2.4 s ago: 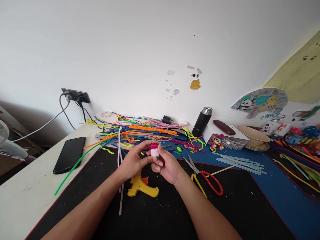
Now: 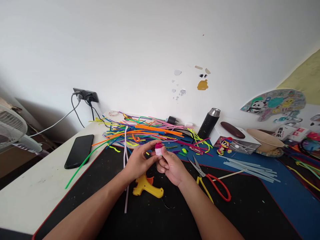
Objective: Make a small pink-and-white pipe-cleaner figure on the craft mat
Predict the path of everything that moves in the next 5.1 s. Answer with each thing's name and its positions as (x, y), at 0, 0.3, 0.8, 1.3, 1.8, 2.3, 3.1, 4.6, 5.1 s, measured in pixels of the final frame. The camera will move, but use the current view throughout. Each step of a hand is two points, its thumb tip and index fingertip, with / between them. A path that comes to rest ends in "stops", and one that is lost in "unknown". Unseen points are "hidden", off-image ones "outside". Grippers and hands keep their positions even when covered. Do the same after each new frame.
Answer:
pink-and-white pipe-cleaner figure: (159, 149) (156, 146) (155, 148) (152, 154) (151, 154) (151, 155) (154, 149) (157, 148) (158, 150)
left hand: (159, 155)/(160, 142) (158, 151)/(158, 138) (157, 153)/(160, 144) (156, 162)/(158, 154) (156, 162)/(157, 156) (157, 163)/(157, 157) (158, 156)/(158, 146) (160, 155)/(162, 141) (162, 159)/(165, 140)
right hand: (163, 146)/(155, 158) (161, 147)/(157, 158) (158, 149)/(162, 163) (156, 152)/(160, 167) (155, 153)/(159, 167) (155, 155)/(157, 167) (158, 150)/(161, 162) (162, 148)/(159, 157) (163, 146)/(162, 156)

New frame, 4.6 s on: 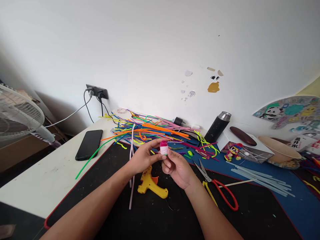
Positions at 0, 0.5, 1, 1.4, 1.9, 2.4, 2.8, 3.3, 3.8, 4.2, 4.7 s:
pink-and-white pipe-cleaner figure: (164, 149) (165, 150) (164, 148) (163, 149) (160, 154) (160, 153) (164, 150) (161, 153) (175, 143) (169, 146) (166, 149)
left hand: (167, 156)/(169, 141) (169, 159)/(172, 141) (167, 152)/(171, 142) (167, 150)/(172, 142) (166, 147)/(167, 149) (153, 136)/(153, 140) (164, 151)/(166, 147) (163, 147)/(162, 150) (127, 121)/(128, 131) (164, 148)/(164, 131) (167, 156)/(169, 139)
right hand: (169, 148)/(165, 157) (171, 147)/(168, 157) (168, 149)/(165, 154) (167, 149)/(164, 154) (163, 151)/(162, 160) (164, 151)/(169, 163) (167, 148)/(165, 157) (164, 150)/(164, 159) (178, 144)/(183, 155) (175, 145)/(176, 157) (172, 146)/(169, 157)

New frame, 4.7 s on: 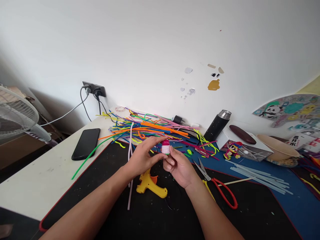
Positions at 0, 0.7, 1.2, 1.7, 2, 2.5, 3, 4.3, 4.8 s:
left hand: (167, 155)/(168, 138) (166, 154)/(167, 141) (165, 152)/(168, 141) (164, 152)/(167, 142) (163, 151)/(165, 140) (162, 149)/(163, 137) (165, 153)/(167, 141) stops
right hand: (172, 145)/(168, 156) (172, 144)/(169, 156) (166, 148)/(165, 157) (166, 147)/(163, 152) (167, 147)/(164, 155) (170, 145)/(167, 150) (169, 146)/(167, 153) (169, 146)/(167, 154) (170, 146)/(168, 156)

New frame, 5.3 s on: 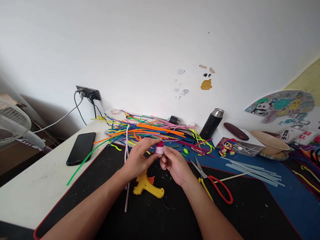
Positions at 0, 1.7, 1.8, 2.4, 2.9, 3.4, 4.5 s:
pink-and-white pipe-cleaner figure: (159, 148) (159, 148) (158, 148) (135, 127) (140, 121) (145, 113) (148, 132)
left hand: (160, 154)/(163, 142) (159, 153)/(163, 141) (159, 151)/(161, 139) (138, 132)/(132, 120) (144, 126)/(137, 114) (149, 118)/(143, 106) (150, 138)/(149, 127)
right hand: (163, 146)/(164, 156) (162, 147)/(159, 152) (161, 147)/(159, 150) (193, 134)/(188, 146) (179, 131)/(177, 142) (173, 124)/(171, 136) (178, 146)/(177, 148)

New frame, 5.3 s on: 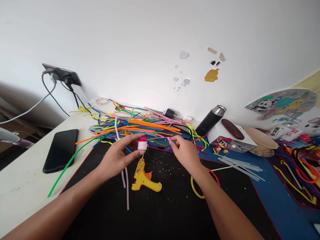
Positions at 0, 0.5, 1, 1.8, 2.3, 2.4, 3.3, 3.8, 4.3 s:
pink-and-white pipe-cleaner figure: (142, 143) (142, 145) (132, 135) (160, 175) (166, 165) (166, 165) (159, 171) (163, 168) (162, 170)
yellow hot glue gun: (142, 179) (141, 178) (151, 172) (186, 172) (189, 167) (188, 166) (182, 166) (182, 161) (184, 160)
left hand: (144, 151)/(144, 136) (144, 151)/(143, 137) (136, 142)/(133, 128) (156, 179)/(167, 169) (163, 170)/(170, 160) (164, 170)/(171, 161) (157, 176)/(164, 165) (162, 173)/(167, 163) (162, 176)/(165, 166)
right hand: (170, 143)/(170, 144) (144, 193)/(149, 177) (155, 182)/(154, 174) (186, 179)/(188, 171) (190, 175)/(190, 168) (189, 174)/(189, 168) (171, 190)/(168, 185) (184, 173)/(180, 170) (191, 169)/(189, 164)

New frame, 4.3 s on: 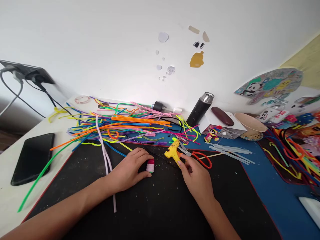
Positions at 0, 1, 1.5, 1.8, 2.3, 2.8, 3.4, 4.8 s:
yellow hot glue gun: (173, 153) (174, 152) (174, 152) (176, 154) (177, 156) (174, 157) (178, 159) (182, 160)
left hand: (150, 172)/(154, 161) (149, 168)/(153, 163) (149, 167)/(152, 167) (148, 168)/(152, 166) (149, 168)/(153, 164) (152, 146)/(155, 139) (172, 148)/(176, 143) (178, 147)/(181, 146)
right hand: (181, 161)/(180, 156) (176, 158)/(179, 154) (175, 160)/(178, 153) (178, 161)/(180, 154) (180, 164)/(182, 157) (176, 165)/(178, 157) (179, 166)/(179, 158) (180, 169)/(181, 160)

